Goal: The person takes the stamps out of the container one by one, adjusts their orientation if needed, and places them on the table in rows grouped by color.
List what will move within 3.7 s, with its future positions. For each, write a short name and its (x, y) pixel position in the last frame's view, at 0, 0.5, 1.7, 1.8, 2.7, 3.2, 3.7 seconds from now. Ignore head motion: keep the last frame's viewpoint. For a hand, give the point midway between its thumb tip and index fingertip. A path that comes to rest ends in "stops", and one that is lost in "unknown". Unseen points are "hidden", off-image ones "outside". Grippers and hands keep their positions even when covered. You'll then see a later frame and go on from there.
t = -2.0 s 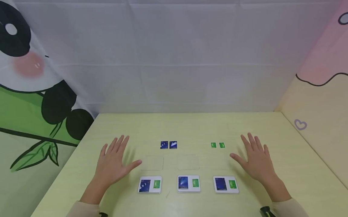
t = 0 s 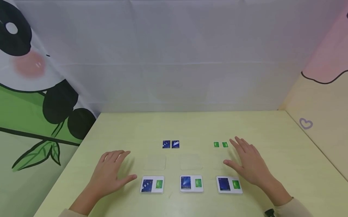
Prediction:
left hand: (129, 163) (128, 167) (131, 174) (132, 175) (134, 180) (135, 181) (137, 183)
right hand: (222, 150) (216, 153) (205, 160) (204, 161) (199, 164) (195, 165) (191, 167)

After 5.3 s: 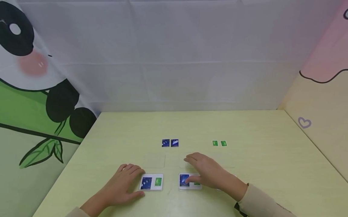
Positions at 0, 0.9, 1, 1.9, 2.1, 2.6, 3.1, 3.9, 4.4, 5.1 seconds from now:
right hand: (180, 169) (176, 169) (175, 169) (168, 172) (167, 172) (165, 174) (162, 173) (157, 174) (155, 173) (151, 174)

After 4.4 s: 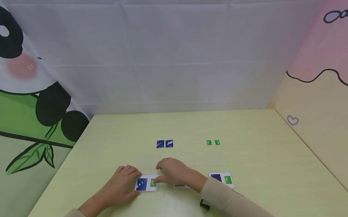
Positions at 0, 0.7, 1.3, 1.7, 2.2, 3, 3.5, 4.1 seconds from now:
right hand: (150, 175) (147, 176) (145, 179) (143, 179) (140, 179) (140, 183) (140, 184) (140, 181)

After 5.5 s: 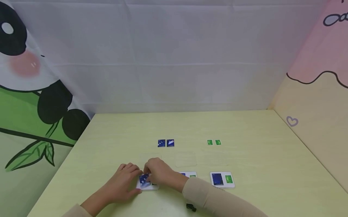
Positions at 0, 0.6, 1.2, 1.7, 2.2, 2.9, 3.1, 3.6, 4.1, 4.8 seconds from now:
dark blue stamp with white spots: (145, 180) (144, 182) (146, 179) (147, 176) (149, 173) (150, 170) (151, 168) (151, 165) (152, 163) (152, 161)
right hand: (142, 176) (140, 177) (144, 174) (145, 171) (146, 168) (147, 165) (147, 163) (148, 161) (150, 158) (149, 156)

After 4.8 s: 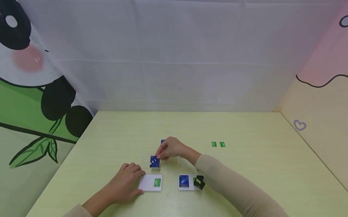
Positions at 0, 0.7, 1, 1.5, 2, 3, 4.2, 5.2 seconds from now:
dark blue stamp with white spots: (155, 162) (155, 158) (155, 157) (156, 156) (156, 154) (153, 150) (155, 144) (156, 144)
right hand: (152, 156) (152, 153) (152, 153) (153, 151) (154, 149) (150, 146) (152, 139) (153, 139)

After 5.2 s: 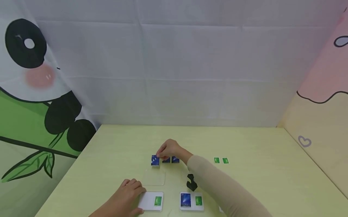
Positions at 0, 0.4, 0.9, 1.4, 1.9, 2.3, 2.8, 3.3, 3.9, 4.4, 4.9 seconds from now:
right hand: (153, 155) (153, 154) (153, 154) (154, 154) (154, 155) (154, 155) (153, 155) (153, 156) (150, 158) (149, 159) (146, 162)

